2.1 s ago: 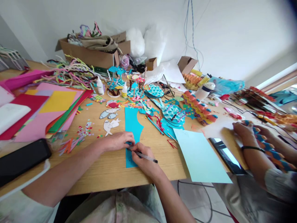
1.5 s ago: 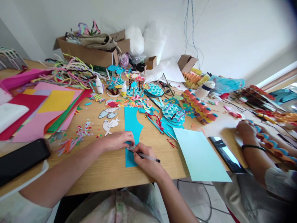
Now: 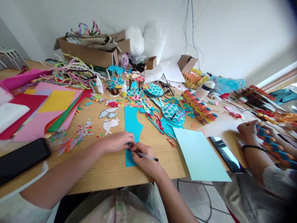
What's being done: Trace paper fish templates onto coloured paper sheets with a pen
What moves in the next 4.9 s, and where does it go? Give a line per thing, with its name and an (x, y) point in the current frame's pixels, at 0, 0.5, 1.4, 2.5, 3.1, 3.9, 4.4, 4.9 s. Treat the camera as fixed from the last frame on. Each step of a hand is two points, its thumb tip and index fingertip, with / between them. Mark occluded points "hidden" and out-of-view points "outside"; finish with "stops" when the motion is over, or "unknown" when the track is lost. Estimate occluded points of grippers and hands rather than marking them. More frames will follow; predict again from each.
clear pen with black cap: (146, 156) (149, 157) (151, 154) (151, 153) (151, 154) (151, 151) stops
right hand: (135, 153)/(131, 153) (138, 154)/(135, 155) (141, 153)/(138, 154) (141, 153)/(139, 154) (141, 153)/(139, 154) (142, 151)/(142, 152) stops

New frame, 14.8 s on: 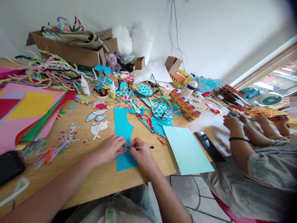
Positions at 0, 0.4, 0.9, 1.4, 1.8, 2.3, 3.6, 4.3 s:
left hand: (124, 151)/(124, 149) (125, 151)/(124, 151) (122, 154)/(125, 153) (119, 155)/(126, 151) stops

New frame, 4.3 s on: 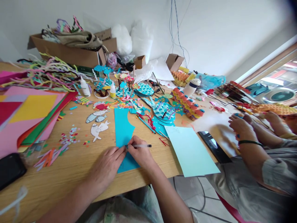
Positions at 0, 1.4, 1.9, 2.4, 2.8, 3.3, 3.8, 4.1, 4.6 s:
right hand: (131, 147)/(130, 147) (130, 146)/(129, 147) (130, 146)/(129, 147) (130, 145)/(129, 146) (128, 147)/(127, 148) (129, 146)/(128, 146) (128, 147)/(126, 148) (128, 147)/(126, 148) (126, 149)/(123, 150)

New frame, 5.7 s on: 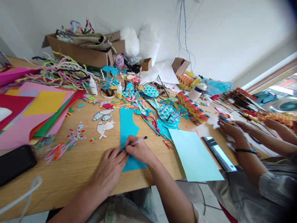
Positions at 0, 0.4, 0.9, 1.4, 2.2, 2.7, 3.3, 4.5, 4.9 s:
clear pen with black cap: (136, 143) (142, 148) (139, 152) (140, 152) (137, 145) (136, 145) (136, 146) (147, 154) (141, 156)
left hand: (123, 160)/(130, 154) (122, 160)/(131, 152) (119, 167)/(129, 158) (122, 165)/(129, 153) (121, 166)/(129, 157) (122, 166)/(129, 157) (122, 165)/(129, 159) (122, 159)/(130, 153) (126, 152)/(130, 149)
right hand: (128, 148)/(127, 149) (132, 144)/(131, 144) (131, 146)/(129, 146) (131, 147)/(129, 147) (129, 148)/(127, 150) (128, 149)/(126, 150) (128, 150)/(126, 152) (136, 150)/(134, 145) (136, 151)/(131, 146)

